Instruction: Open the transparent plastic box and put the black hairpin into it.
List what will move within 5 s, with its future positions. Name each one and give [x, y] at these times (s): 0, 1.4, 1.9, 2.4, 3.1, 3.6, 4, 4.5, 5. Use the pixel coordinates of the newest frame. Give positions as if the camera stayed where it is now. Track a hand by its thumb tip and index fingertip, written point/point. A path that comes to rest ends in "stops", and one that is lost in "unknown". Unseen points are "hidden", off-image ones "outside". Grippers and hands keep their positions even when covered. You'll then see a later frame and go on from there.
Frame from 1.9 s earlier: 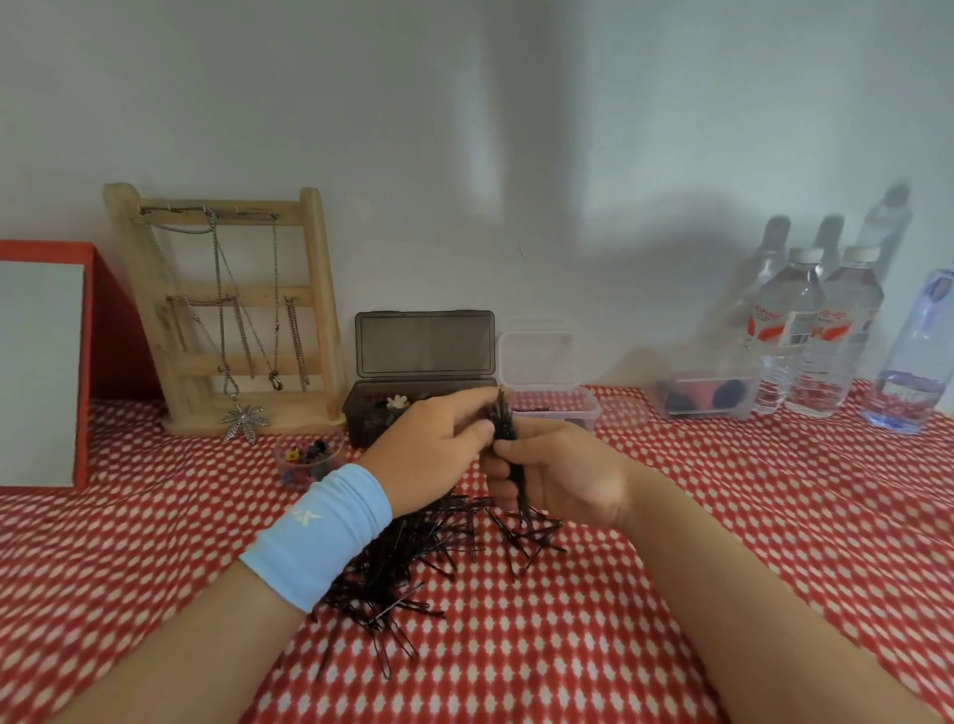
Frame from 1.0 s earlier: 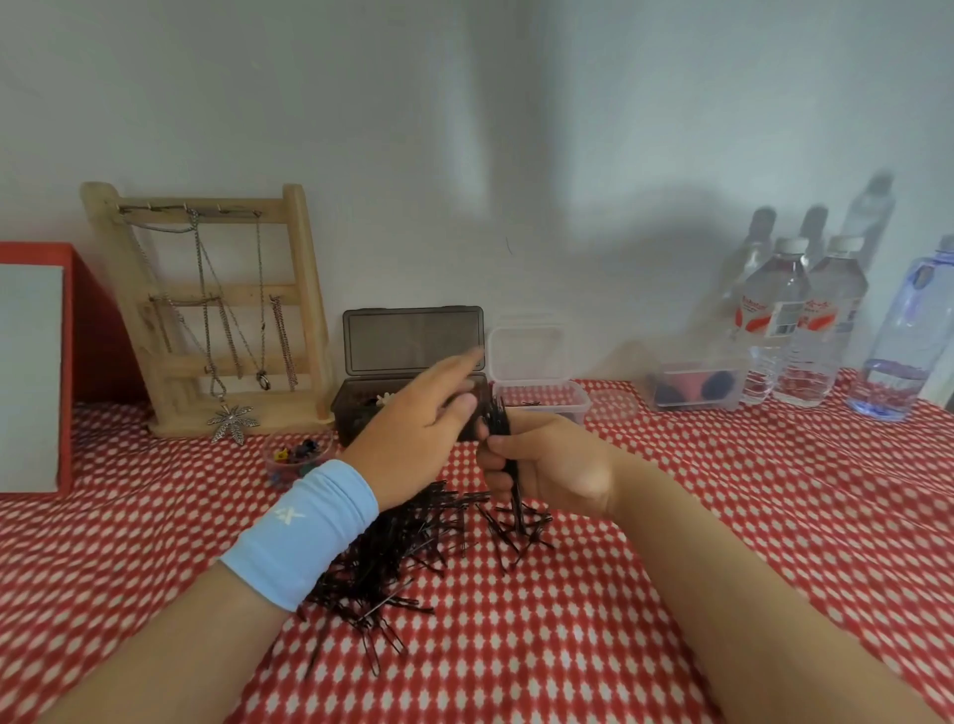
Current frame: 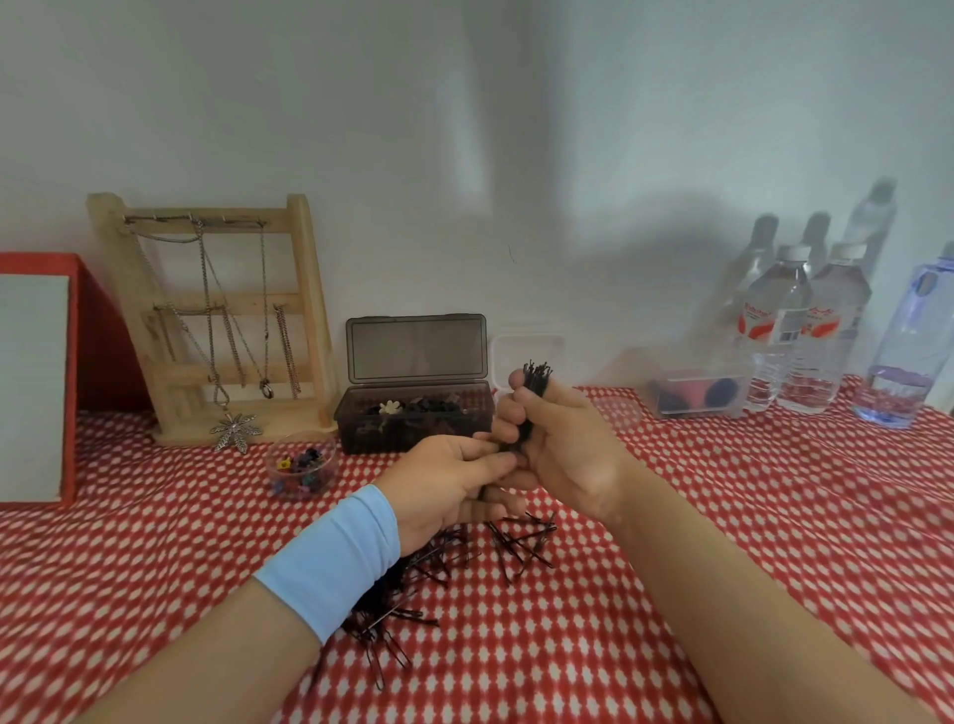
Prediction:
bundle of black hairpins: [529, 403] [529, 376] [538, 422] stops
pile of loose black hairpins: [405, 578] [405, 578] [405, 578] [405, 578] [403, 548] [358, 561] [430, 530] [407, 544] [512, 519]
left hand: [515, 458]/[529, 465] [494, 351]/[519, 326] [498, 381]/[512, 362] [536, 422]/[542, 398] [452, 576]/[446, 479] [351, 651]/[367, 504] [417, 554]/[433, 488] [337, 606]/[344, 583] [452, 511]/[461, 492]
right hand: [514, 391]/[507, 386] [516, 377]/[505, 387] [533, 387]/[520, 375] [571, 397]/[536, 394] [485, 562]/[462, 498] [358, 648]/[369, 494] [436, 558]/[427, 498] [377, 551]/[356, 516] [477, 466]/[458, 440]

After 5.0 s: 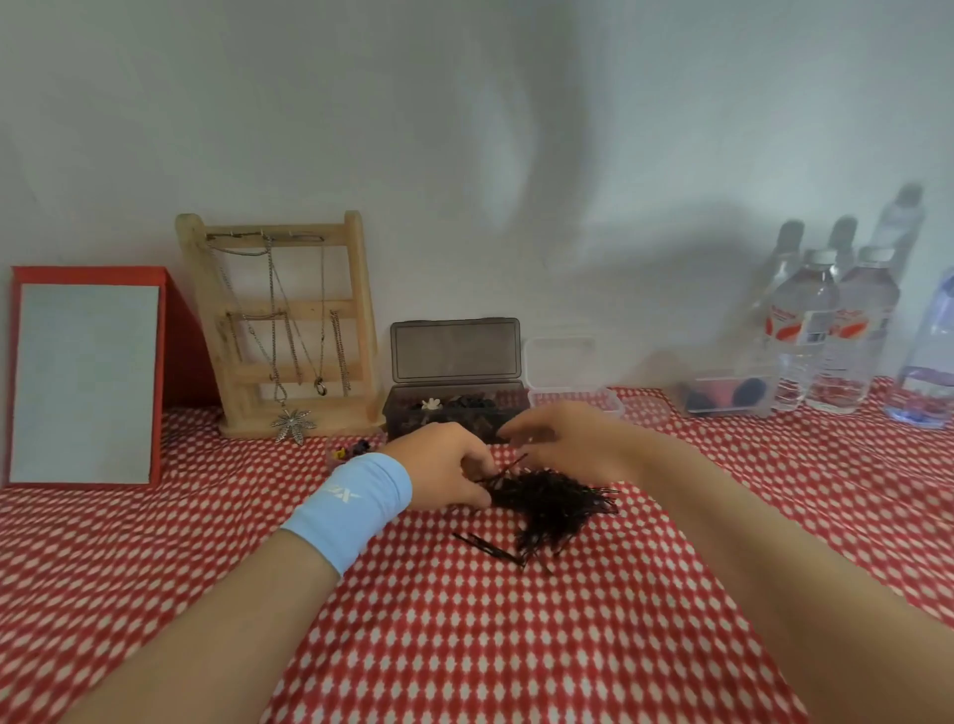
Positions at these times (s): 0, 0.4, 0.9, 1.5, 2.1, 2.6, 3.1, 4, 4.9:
bundle of black hairpins: hidden hidden hidden hidden [542, 467] [522, 434] [549, 418] [554, 430] [543, 443]
left hand: [494, 495]/[501, 480] [524, 512]/[527, 475] [542, 465]/[526, 442] [536, 479]/[542, 460] [539, 472]/[533, 459] [528, 443]/[528, 434] [523, 475]/[528, 464] [503, 372]/[530, 361] [523, 403]/[539, 396]
right hand: [515, 456]/[497, 432] [517, 516]/[523, 479] [558, 481]/[522, 415] [545, 472]/[535, 442] [532, 475]/[531, 470] [527, 452]/[514, 455] [543, 422]/[521, 429] [522, 408]/[523, 445] [518, 436]/[504, 444]

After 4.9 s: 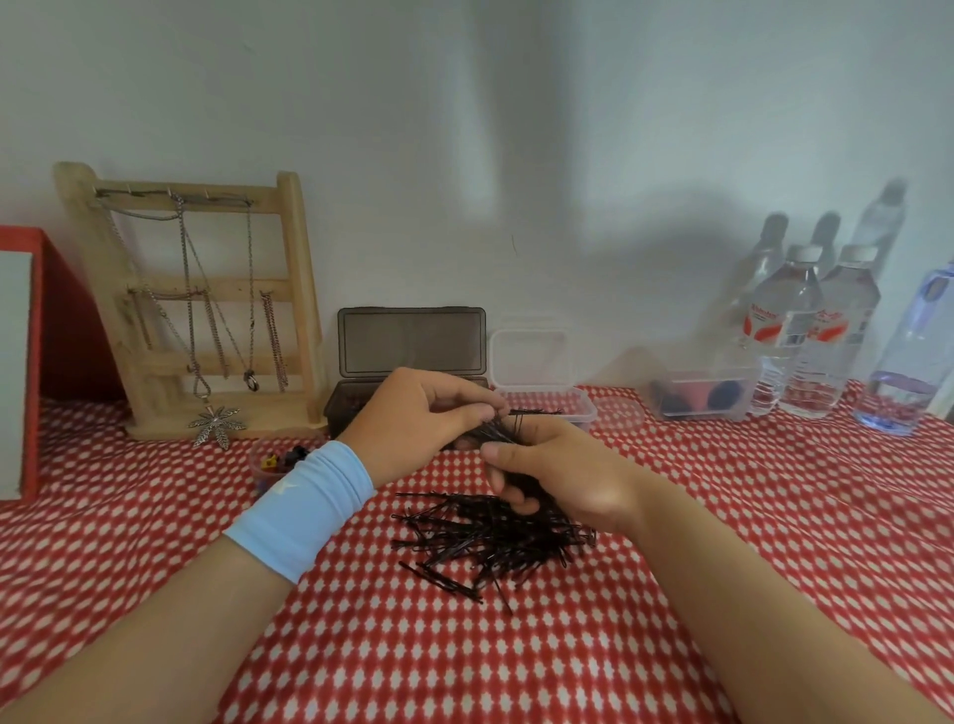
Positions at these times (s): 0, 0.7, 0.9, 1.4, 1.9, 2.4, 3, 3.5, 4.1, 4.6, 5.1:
bundle of black hairpins: [510, 455] [527, 454] [533, 452] [538, 485] [560, 406] [583, 401] [583, 390] [540, 402] [546, 342] [540, 403] [554, 409]
left hand: [488, 408]/[506, 401] [499, 388]/[516, 370] [514, 413]/[531, 375] [507, 418]/[533, 402] [549, 462]/[509, 386] [541, 458]/[544, 479] [514, 388]/[567, 435] [551, 422]/[526, 427] [514, 357]/[503, 398] [486, 362]/[500, 362] [543, 412]/[551, 398]
right hand: [481, 448]/[465, 456] [494, 432]/[485, 443] [497, 428]/[504, 444] [492, 440]/[493, 457] [547, 370]/[541, 371] [575, 365]/[568, 364] [593, 344]/[580, 357] [525, 373]/[509, 392] [521, 324]/[519, 342] [519, 391]/[505, 388] [577, 405]/[565, 402]

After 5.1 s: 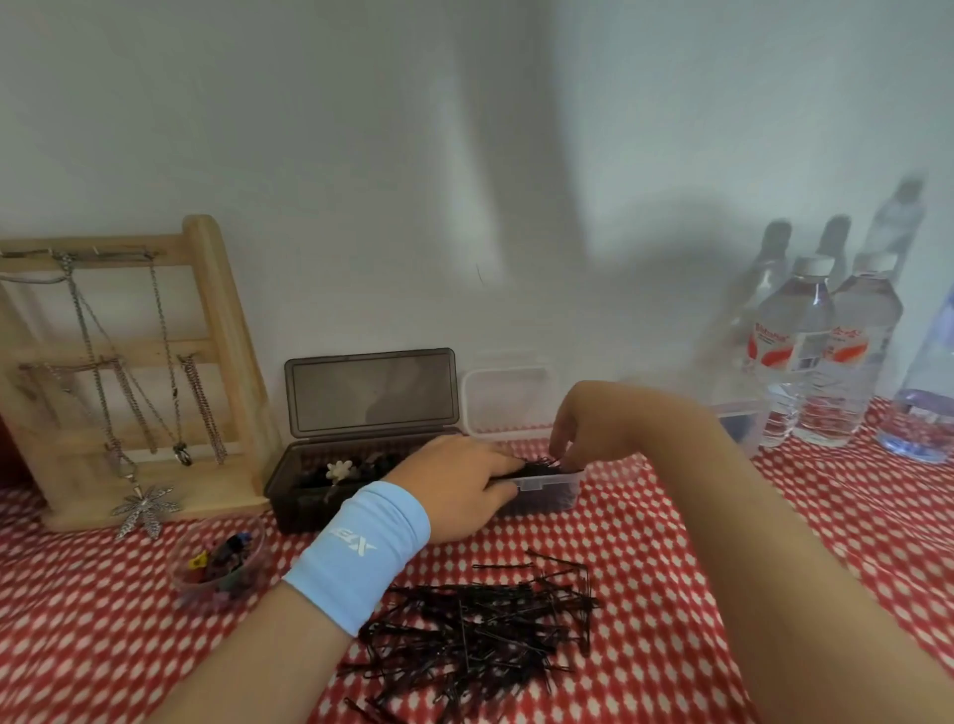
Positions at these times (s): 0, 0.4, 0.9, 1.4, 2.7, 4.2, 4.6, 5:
single black hairpin: hidden hidden hidden [545, 434] [494, 419] hidden hidden hidden
left hand: [522, 475]/[532, 452] [531, 479]/[534, 436] [517, 486]/[516, 456] [527, 428]/[519, 386] [469, 389]/[478, 392] [487, 418]/[502, 411] [518, 461]/[533, 430] [512, 457]/[528, 438]
right hand: [562, 459]/[549, 453] [579, 418]/[573, 421] [554, 460]/[565, 449] [555, 407]/[557, 415] [518, 421]/[523, 437] [535, 438]/[534, 440] [535, 458]/[549, 459] [532, 434]/[545, 449]

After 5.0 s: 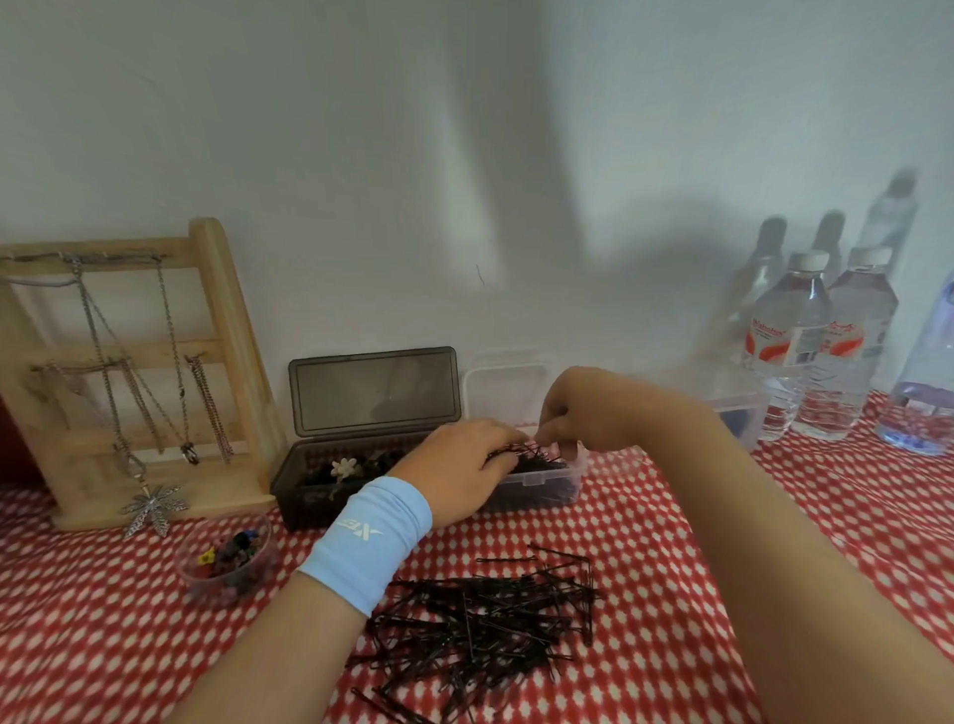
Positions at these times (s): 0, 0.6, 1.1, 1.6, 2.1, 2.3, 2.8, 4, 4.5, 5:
single black U-shaped hairpin: [537, 445] [507, 395] [507, 378] [485, 383] [485, 391] [483, 381] [513, 391] [530, 439] hidden hidden
left hand: [514, 452]/[529, 434] [499, 387]/[516, 400] [502, 398]/[504, 397] [476, 382]/[479, 345] [457, 372]/[464, 377] [461, 375]/[473, 381] [427, 361]/[435, 359] [504, 431]/[496, 433] [489, 440]/[495, 441] [479, 665]/[473, 537]
right hand: [534, 429]/[546, 444] [511, 390]/[510, 388] [502, 381]/[496, 393] [510, 395]/[509, 410] [509, 407]/[530, 427] [498, 403]/[508, 433] [537, 401]/[541, 414] [543, 421]/[532, 425] [531, 461]/[527, 458] [500, 659]/[470, 546]

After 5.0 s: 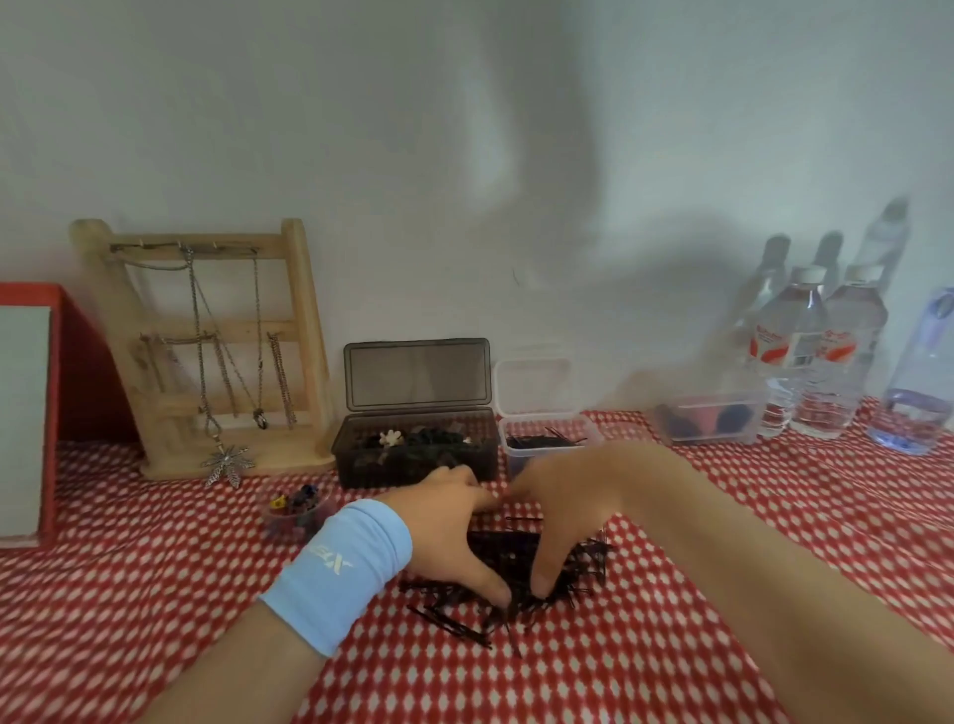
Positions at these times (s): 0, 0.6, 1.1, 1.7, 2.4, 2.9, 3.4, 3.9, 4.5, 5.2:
bundle of black hairpins: hidden [506, 546] [501, 513] [554, 506] [526, 484] [533, 489] [535, 475] [546, 461] [523, 493] [537, 492]
left hand: [511, 594]/[503, 499] [494, 557]/[500, 524] [485, 539]/[485, 502] [467, 538]/[455, 540] [470, 494]/[475, 470] [466, 515]/[469, 493] [514, 479]/[509, 499] [490, 474]/[497, 469] [503, 438]/[531, 397] [508, 447]/[541, 418]
right hand: [530, 587]/[501, 506] [511, 565]/[503, 536] [521, 522]/[510, 518] [522, 492]/[521, 508] [510, 492]/[509, 508] [522, 494]/[541, 519] [511, 463]/[505, 483] [526, 451]/[514, 459] [496, 490]/[487, 507] [510, 474]/[510, 489]

